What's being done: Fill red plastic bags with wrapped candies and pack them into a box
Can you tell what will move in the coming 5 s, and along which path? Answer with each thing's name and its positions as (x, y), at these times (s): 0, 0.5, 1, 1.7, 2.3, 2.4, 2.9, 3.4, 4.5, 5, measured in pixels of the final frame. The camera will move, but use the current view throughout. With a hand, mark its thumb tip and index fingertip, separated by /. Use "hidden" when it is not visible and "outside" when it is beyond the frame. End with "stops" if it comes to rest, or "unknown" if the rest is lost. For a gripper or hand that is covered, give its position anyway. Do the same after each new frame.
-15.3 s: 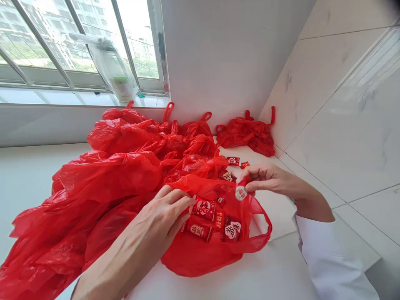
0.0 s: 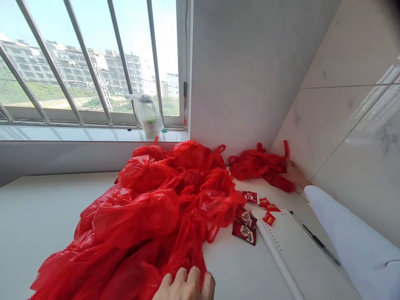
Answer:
red plastic bag of candies: (278, 178) (279, 179) (280, 184) (248, 293) (238, 286) (237, 287) (233, 279) (224, 259) (225, 261) (220, 268)

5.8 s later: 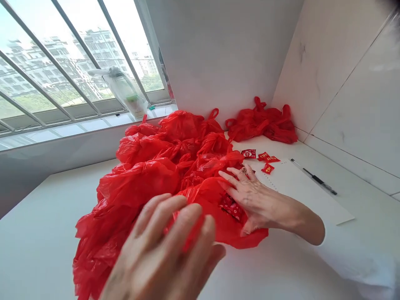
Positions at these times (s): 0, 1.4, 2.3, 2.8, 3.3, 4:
red plastic bag of candies: (228, 215) (229, 218) (230, 215) (229, 219) (232, 216) (237, 222)
dark red wrapped candy: hidden hidden (221, 195) (220, 199) (228, 190) hidden
red polka-dot wrapped candy: hidden (232, 211) (219, 210) (217, 210) (216, 212) (215, 214)
left hand: (217, 254)/(217, 235) (215, 240)/(201, 201) (208, 229)/(224, 208) (204, 231)/(221, 210) (205, 226)/(222, 211) (226, 229)/(241, 222)
right hand: (237, 235)/(219, 190) (257, 221)/(247, 195) (261, 215)/(249, 191) (231, 192)/(228, 198) (229, 191)/(228, 194) (244, 183)/(241, 188)

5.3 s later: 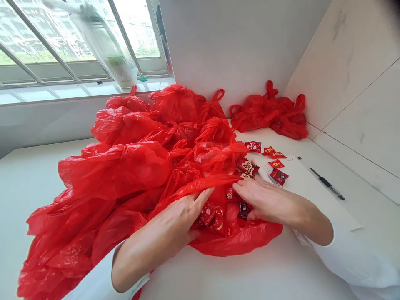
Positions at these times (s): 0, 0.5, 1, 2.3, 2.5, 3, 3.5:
red plastic bag of candies: (225, 220) (227, 225) (235, 228) (228, 232) (229, 231) (229, 233) (235, 229)
red polka-dot wrapped candy: (207, 214) (208, 215) hidden (217, 211) (216, 208) (221, 217) (217, 203)
left hand: (196, 219)/(210, 189) (204, 212)/(214, 210) (206, 204)/(218, 183) (181, 229)/(217, 213) (195, 214)/(215, 213) (210, 214)/(220, 208) (210, 204)/(208, 213)
right hand: (257, 212)/(248, 204) (259, 211)/(254, 220) (255, 201)/(258, 215) (238, 212)/(240, 212) (241, 212)/(238, 215) (241, 212)/(241, 214) (271, 204)/(265, 213)

